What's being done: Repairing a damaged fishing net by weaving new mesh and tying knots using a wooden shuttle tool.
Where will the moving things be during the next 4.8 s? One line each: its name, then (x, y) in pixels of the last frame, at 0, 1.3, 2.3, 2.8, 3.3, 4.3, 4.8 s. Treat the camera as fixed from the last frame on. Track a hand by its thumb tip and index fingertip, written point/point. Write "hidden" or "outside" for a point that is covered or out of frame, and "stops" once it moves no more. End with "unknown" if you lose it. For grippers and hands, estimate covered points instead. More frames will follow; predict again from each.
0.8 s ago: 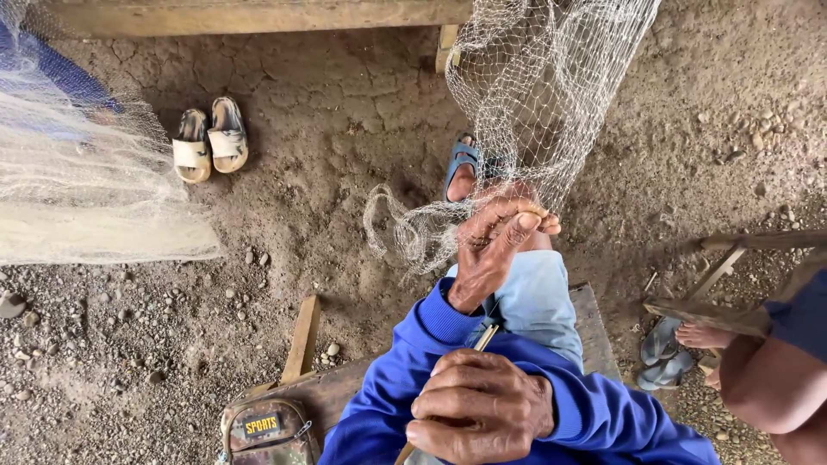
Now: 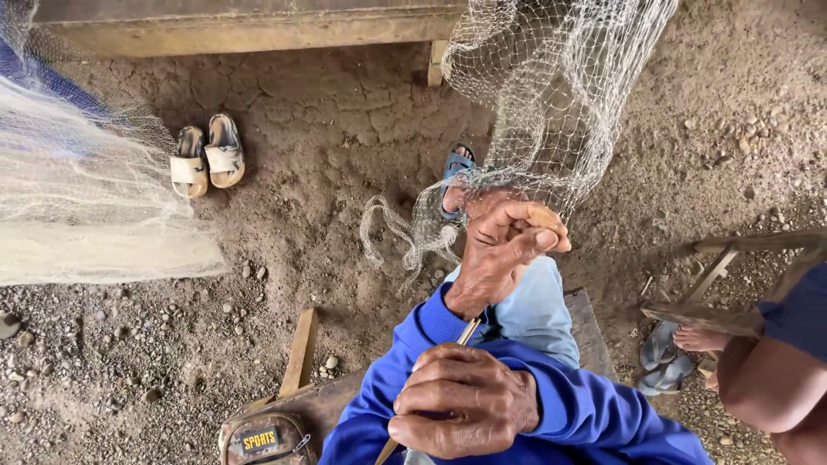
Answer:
white mesh fishing net: (562, 116) (574, 106) (571, 110) (576, 109) (572, 106) (567, 107) (581, 108)
thin wooden shuttle tool: (428, 391) (534, 327) (650, 220) (603, 215) (535, 235) (651, 327) (719, 362)
left hand: (550, 240)/(550, 224) (538, 220)/(555, 217) (537, 224)/(554, 223) (531, 225)/(550, 225) (529, 224)/(548, 222) (524, 213)/(545, 213) (534, 221)/(554, 221)
right hand: (405, 433)/(394, 424) (586, 321)/(506, 331) (600, 224)/(589, 217) (597, 231)/(613, 199) (575, 250)/(580, 208) (637, 368)/(637, 339) (723, 383)/(691, 343)

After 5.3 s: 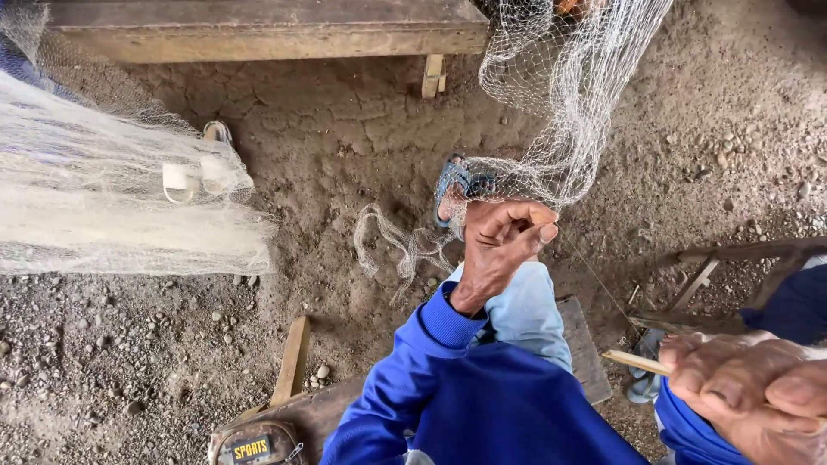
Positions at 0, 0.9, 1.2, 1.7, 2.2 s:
white mesh fishing net: (572, 116) (585, 109) (577, 107) (527, 100) (547, 110)
thin wooden shuttle tool: (698, 377) (701, 391) (660, 376) hidden hidden
left hand: (555, 230)/(551, 212) (539, 199)/(560, 191) (537, 182)/(538, 188) (504, 203)/(512, 204) (523, 216)/(533, 215)
right hand: (789, 419)/(726, 402) (692, 409)/(671, 397) (654, 390)/(633, 391) (676, 322)/(656, 315) (579, 280)/(568, 270)

